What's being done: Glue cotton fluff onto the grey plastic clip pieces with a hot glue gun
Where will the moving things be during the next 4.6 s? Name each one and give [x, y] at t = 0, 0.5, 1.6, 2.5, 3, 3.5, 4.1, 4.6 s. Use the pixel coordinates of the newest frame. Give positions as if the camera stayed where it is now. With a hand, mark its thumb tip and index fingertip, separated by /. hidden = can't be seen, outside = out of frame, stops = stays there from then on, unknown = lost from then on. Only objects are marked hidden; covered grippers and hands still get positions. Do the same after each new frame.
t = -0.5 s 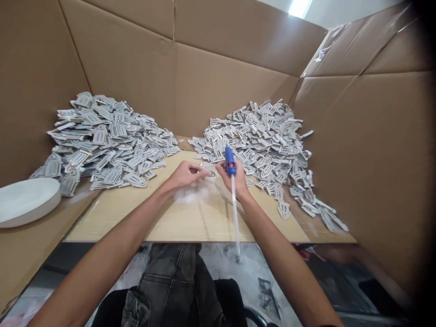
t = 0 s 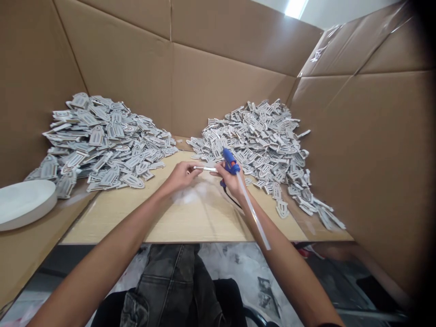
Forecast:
blue hot glue gun: [230, 163] [222, 165] [220, 164] [215, 167] [216, 167] [214, 168] [227, 160] [217, 167]
grey plastic clip piece: [206, 169] [204, 171] [206, 168] [193, 159] [195, 160] [195, 157] [195, 165] [196, 167]
left hand: [205, 170]/[204, 169] [205, 175]/[207, 172] [211, 168]/[206, 179] [200, 163]/[197, 166] [200, 165]/[197, 166] [199, 166]/[196, 167] [197, 161]/[192, 164] [197, 163]/[197, 165]
right hand: [214, 163]/[222, 169] [212, 171]/[218, 169] [207, 168]/[215, 168] [207, 170]/[209, 175] [206, 168]/[215, 179] [203, 169]/[212, 179] [216, 160]/[222, 170] [209, 169]/[217, 181]

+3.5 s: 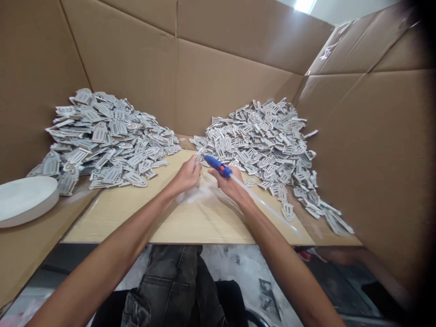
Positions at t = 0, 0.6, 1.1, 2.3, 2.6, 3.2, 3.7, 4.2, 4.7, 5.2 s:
blue hot glue gun: [219, 167] [232, 160] [222, 167] [237, 156] [251, 160] [244, 159] [238, 159] [240, 175] [240, 162] [222, 166]
grey plastic clip piece: [200, 156] [199, 164] [200, 166] [200, 167] [190, 166] [160, 141] hidden hidden hidden hidden
left hand: [203, 165]/[200, 166] [201, 160]/[196, 163] [202, 162]/[202, 164] [202, 164]/[200, 165] [188, 165]/[188, 169] [165, 138]/[158, 135] [187, 171]/[184, 169] [197, 191]/[194, 187] [209, 167]/[202, 171] [214, 167]/[206, 171]
right hand: [208, 168]/[217, 179] [222, 159]/[227, 170] [214, 169]/[221, 182] [224, 157]/[229, 167] [242, 149]/[239, 164] [234, 153]/[232, 167] [229, 158]/[230, 169] [239, 181]/[241, 179] [235, 172]/[234, 171] [210, 171]/[211, 169]

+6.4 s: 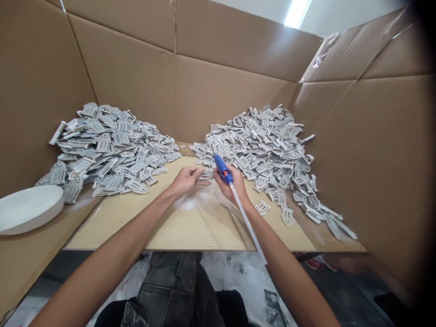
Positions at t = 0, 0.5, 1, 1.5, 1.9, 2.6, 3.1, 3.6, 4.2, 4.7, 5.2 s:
grey plastic clip piece: [207, 174] [205, 174] [205, 172] [206, 174] [207, 174] [195, 168] [197, 166] [197, 168] [196, 164] [194, 167] [194, 168]
left hand: [208, 168]/[208, 173] [213, 180]/[211, 168] [210, 173]/[207, 168] [216, 179]/[214, 178] [215, 175]/[217, 180] [200, 161]/[195, 166] [200, 161]/[200, 168] [206, 169]/[203, 169] [200, 168]/[201, 169] [199, 171]/[196, 166] [195, 167]/[193, 170]
right hand: [214, 173]/[214, 172] [214, 174]/[215, 172] [212, 173]/[219, 176] [208, 174]/[217, 176] [208, 174]/[217, 174] [209, 174]/[212, 183] [210, 172]/[214, 182] [208, 174]/[213, 184] [207, 173]/[216, 185] [211, 169]/[217, 176] [210, 174]/[217, 185]

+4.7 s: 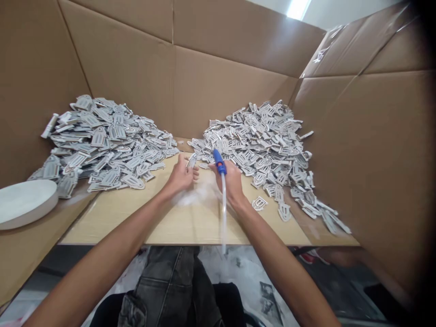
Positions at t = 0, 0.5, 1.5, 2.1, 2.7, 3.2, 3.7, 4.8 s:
blue hot glue gun: [219, 163] [214, 170] [212, 174] [222, 166] [232, 165] [232, 169] [230, 162] [226, 162]
grey plastic clip piece: [191, 163] [192, 164] [194, 171] [138, 145] hidden hidden hidden hidden
grey plastic clip piece: hidden hidden hidden hidden hidden hidden [214, 170] [197, 173]
left hand: [197, 167]/[193, 162] [193, 163]/[191, 166] [197, 167]/[195, 173] [137, 133]/[141, 139] [192, 197]/[190, 185] [203, 191]/[201, 189] [209, 171]/[210, 175] [199, 171]/[200, 173]
right hand: [209, 165]/[215, 172] [208, 170]/[215, 181] [204, 176]/[215, 182] [212, 166]/[219, 176] [225, 172]/[228, 173] [230, 175]/[234, 174] [218, 167]/[222, 171] [212, 165]/[217, 167]

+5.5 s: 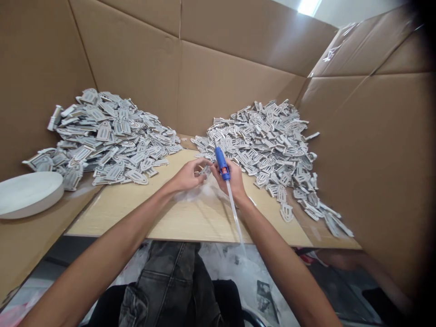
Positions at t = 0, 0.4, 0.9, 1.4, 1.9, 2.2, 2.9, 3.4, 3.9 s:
grey plastic clip piece: [205, 170] [208, 165] [205, 166] [197, 161] [197, 162] [196, 161] [194, 165] stops
left hand: [210, 177]/[213, 167] [212, 172]/[211, 158] [216, 173]/[212, 172] [204, 167]/[203, 160] [206, 166]/[205, 160] [205, 166]/[204, 159] [196, 161]/[194, 165] [199, 161]/[197, 164] [200, 163]/[196, 165]
right hand: [210, 167]/[215, 169] [210, 166]/[218, 167] [208, 166]/[215, 169] [209, 167]/[213, 178] [208, 168]/[213, 177] [208, 169]/[212, 177] [211, 165]/[216, 178] [209, 169]/[215, 180] [205, 171]/[214, 181]

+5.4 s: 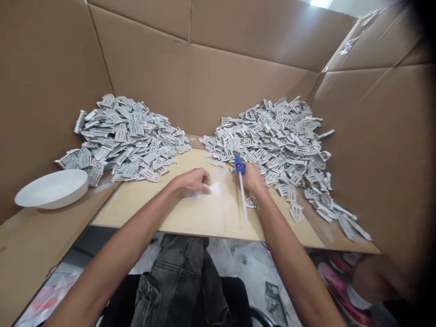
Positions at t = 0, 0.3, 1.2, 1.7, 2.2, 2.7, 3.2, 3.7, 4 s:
blue hot glue gun: [239, 164] [237, 165] [230, 164] [234, 160] [223, 165] [228, 161] [230, 159] [227, 165] [227, 165]
grey plastic clip piece: hidden hidden [213, 170] [216, 167] [213, 168] [216, 166] [213, 168] [205, 159] [207, 160]
left hand: [210, 193]/[209, 186] [213, 183]/[209, 182] [220, 171]/[217, 176] [220, 169]/[217, 160] [222, 172]/[221, 164] [222, 169]/[218, 163] [223, 169]/[220, 167] [214, 162]/[209, 155] [215, 163]/[209, 156]
right hand: [237, 172]/[238, 171] [237, 173]/[237, 170] [217, 171]/[220, 168] [225, 164]/[229, 165] [218, 173]/[223, 171] [218, 166]/[228, 166] [220, 161]/[222, 159] [218, 165]/[222, 177] [217, 166]/[221, 176]

